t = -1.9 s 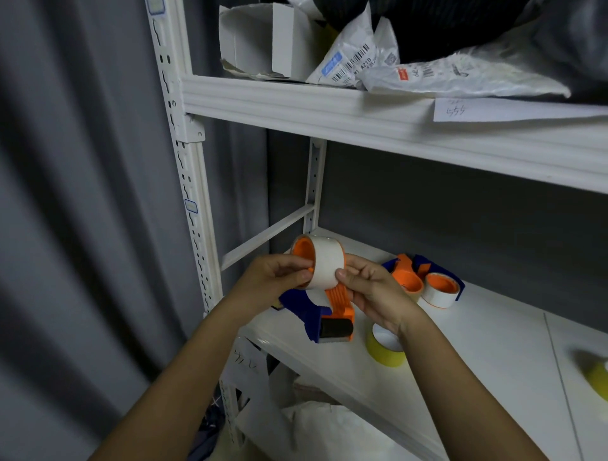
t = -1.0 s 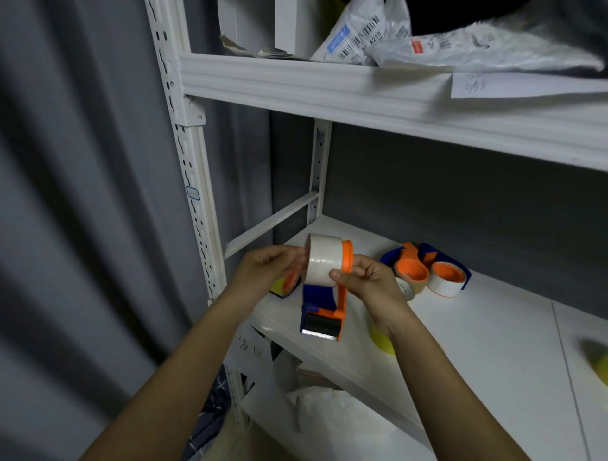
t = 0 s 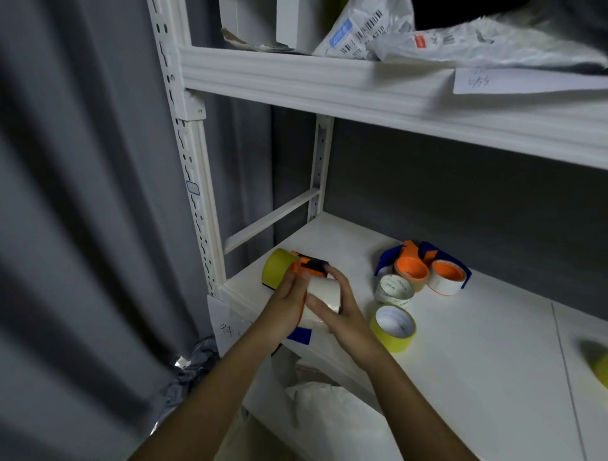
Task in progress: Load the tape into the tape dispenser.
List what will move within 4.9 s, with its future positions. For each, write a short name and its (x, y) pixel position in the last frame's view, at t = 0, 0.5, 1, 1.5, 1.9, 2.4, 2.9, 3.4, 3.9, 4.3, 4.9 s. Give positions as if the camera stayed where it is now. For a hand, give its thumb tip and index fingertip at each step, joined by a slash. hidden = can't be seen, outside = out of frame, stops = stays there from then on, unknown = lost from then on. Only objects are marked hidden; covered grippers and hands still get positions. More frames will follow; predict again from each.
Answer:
orange and blue tape dispenser: (306, 290) (303, 285) (284, 277) (286, 281) (331, 289) (348, 295) (344, 288) (341, 265) (340, 257) (333, 254) (328, 247)
white tape roll: (322, 300) (313, 292) (355, 289) (369, 282) (440, 306) (429, 310) stops
yellow tape roll: (392, 328) (392, 328) (392, 328) (392, 328) (392, 328) (409, 315) (449, 267) (439, 262) (432, 255) (377, 253) (353, 260)
left hand: (304, 269)/(308, 264) (285, 259)/(300, 268) (258, 247)/(269, 250) (265, 255)/(273, 258) (316, 260)/(322, 261) (334, 265)/(340, 272) (323, 257)/(333, 258) (321, 250)/(336, 257) (324, 241)/(340, 243) (313, 237)/(325, 237) (311, 271)/(323, 251)
right hand: (306, 297)/(320, 263) (308, 279)/(318, 265) (337, 288)/(369, 269) (353, 284)/(380, 257) (418, 310)/(449, 295) (370, 317)/(405, 299) (377, 269)/(398, 247) (363, 265)/(361, 256) (352, 259)/(348, 248) (352, 254)/(335, 254) (347, 252)/(330, 244)

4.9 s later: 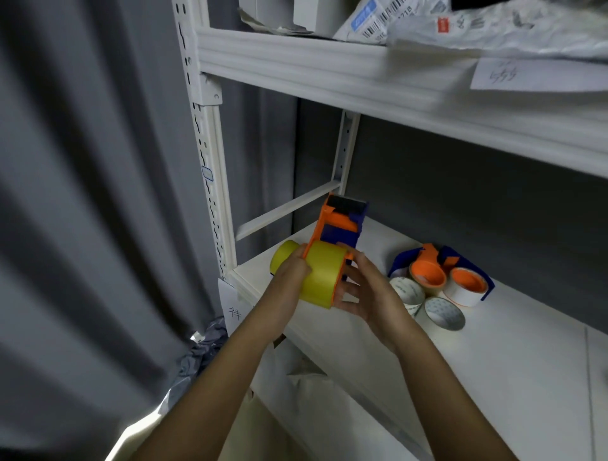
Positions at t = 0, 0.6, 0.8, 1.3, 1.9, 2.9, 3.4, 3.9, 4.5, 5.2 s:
orange and blue tape dispenser: (332, 245) (322, 258) (322, 253) (310, 251) (296, 254) (303, 270) (304, 274) (303, 276) (303, 251) (303, 241)
yellow tape roll: (323, 274) (274, 298) (267, 299) (238, 298) (247, 301) (285, 319) (290, 331) (290, 334) (283, 293) (276, 280)
left hand: (311, 269)/(327, 249) (293, 272)/(309, 261) (298, 274)/(313, 255) (299, 269)/(307, 254) (290, 254)/(313, 258) (305, 266)/(321, 262) (309, 274)/(319, 265) (312, 279)/(320, 268) (324, 301)/(312, 244) (317, 286)/(306, 244)
right hand: (350, 253)/(336, 243) (290, 319)/(308, 251) (302, 298)/(333, 241) (290, 300)/(315, 243) (297, 289)/(301, 266) (322, 281)/(321, 282) (326, 286)/(319, 286) (327, 284)/(320, 284) (317, 279)/(315, 267) (334, 255)/(322, 251)

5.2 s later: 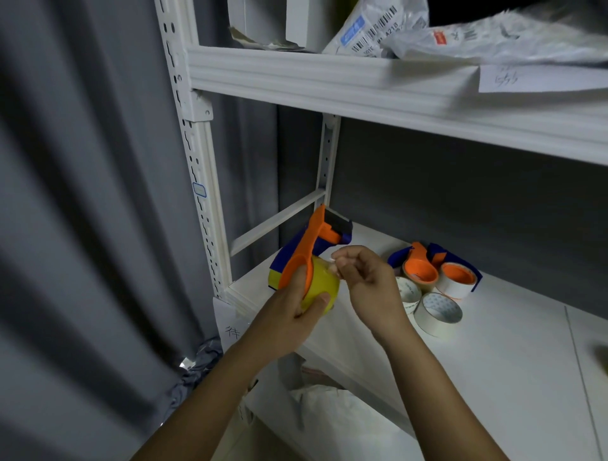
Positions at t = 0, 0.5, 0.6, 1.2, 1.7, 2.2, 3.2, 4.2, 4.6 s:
orange and blue tape dispenser: (309, 249) (310, 250) (309, 249) (309, 250) (316, 257) (319, 264) (321, 270) (318, 270) (314, 271)
yellow tape roll: (319, 284) (320, 285) (320, 284) (321, 285) (327, 294) (320, 298) (312, 305) (298, 297) (292, 292)
left hand: (328, 292)/(311, 252) (329, 293)/(311, 255) (330, 292)/(313, 255) (333, 289)/(316, 251) (338, 305)/(324, 259) (330, 271)/(334, 276) (319, 298)/(320, 275) (308, 276)/(310, 283) (289, 267)/(294, 280)
right hand: (341, 259)/(331, 257) (340, 261)/(332, 267) (340, 262)/(330, 270) (339, 276)/(336, 273) (355, 240)/(351, 245) (340, 244)/(338, 250) (365, 225)/(357, 224) (366, 209)/(361, 214) (373, 209)/(367, 214)

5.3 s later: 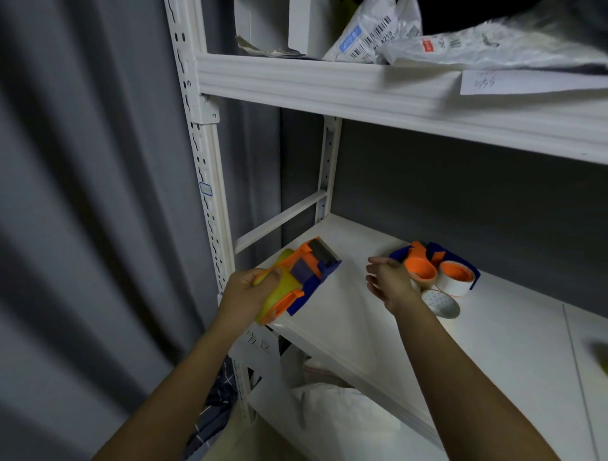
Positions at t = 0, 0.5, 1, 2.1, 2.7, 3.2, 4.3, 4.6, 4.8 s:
orange and blue tape dispenser: (300, 276) (300, 278) (307, 271) (327, 262) (334, 283) (333, 278) (323, 270) (320, 278) (320, 278)
yellow tape roll: (279, 295) (281, 295) (288, 290) (319, 279) (325, 285) (323, 280) (315, 279) stops
orange and blue dispenser with yellow tape: (285, 256) (285, 256) (285, 256) (285, 256) (294, 259) (290, 255) (289, 269) stops
left hand: (279, 268)/(282, 282) (283, 274)/(281, 295) (284, 268)/(289, 284) (312, 246)/(327, 262) (306, 272)/(280, 257) (301, 269)/(280, 254) (337, 280)/(338, 273) (397, 292)/(396, 289) (465, 314)/(456, 312)
right hand: (369, 265)/(365, 259) (338, 245)/(331, 253) (335, 253)/(330, 251) (324, 265)/(314, 264) (327, 266)/(329, 284) (327, 264)/(328, 279) (368, 301)/(366, 288) (445, 326)/(432, 320) (518, 356)/(501, 349)

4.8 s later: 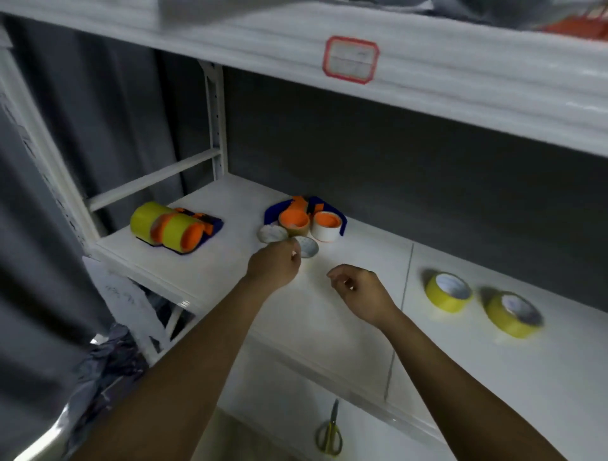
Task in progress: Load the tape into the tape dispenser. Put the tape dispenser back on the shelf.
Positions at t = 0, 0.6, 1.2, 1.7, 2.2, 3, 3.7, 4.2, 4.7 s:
yellow tape roll: (514, 314) (514, 314) (518, 316) (508, 319) (487, 336) (280, 302) (261, 275) stops
left hand: (297, 249)/(297, 249) (395, 299)/(390, 291) (493, 329)/(474, 307) (494, 360)/(478, 347) (519, 320)/(495, 297) (245, 274)/(263, 274) (252, 278)/(256, 265) (252, 285)/(251, 283) (245, 235)/(249, 239)
right hand: (337, 279)/(327, 276) (446, 329)/(438, 328) (537, 342)/(534, 311) (532, 333)/(520, 318) (539, 346)/(531, 348) (293, 289)/(279, 283) (262, 279)/(250, 265) (282, 258)/(282, 265) (284, 223)/(290, 210)

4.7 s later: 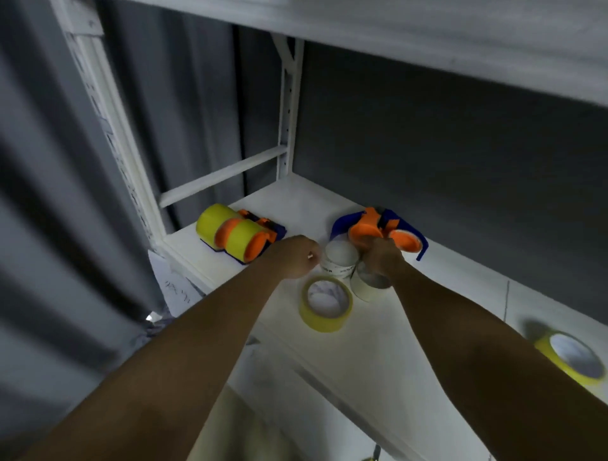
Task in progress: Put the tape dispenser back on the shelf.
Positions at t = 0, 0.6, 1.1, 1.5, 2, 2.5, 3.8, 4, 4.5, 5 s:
orange and blue dispenser with brown tape: (362, 229) (361, 228) (355, 207) (335, 239) (309, 257) (294, 245) (247, 237) (245, 238) (252, 251) (255, 250)
left hand: (316, 254)/(317, 257) (322, 262)/(327, 262) (319, 238)/(321, 224) (334, 216)/(332, 221) (302, 227)/(309, 220) (269, 209)/(277, 211) (221, 208)/(224, 189) (218, 207)/(223, 189) (227, 223)/(230, 200) (237, 225)/(239, 210)
right hand: (357, 241)/(362, 225) (365, 230)/(380, 221) (387, 218)/(375, 207) (362, 212)/(338, 211) (344, 239)/(334, 214) (310, 221)/(310, 202) (251, 238)/(253, 205) (248, 239)/(253, 209) (249, 251)/(262, 226) (264, 241)/(261, 222)

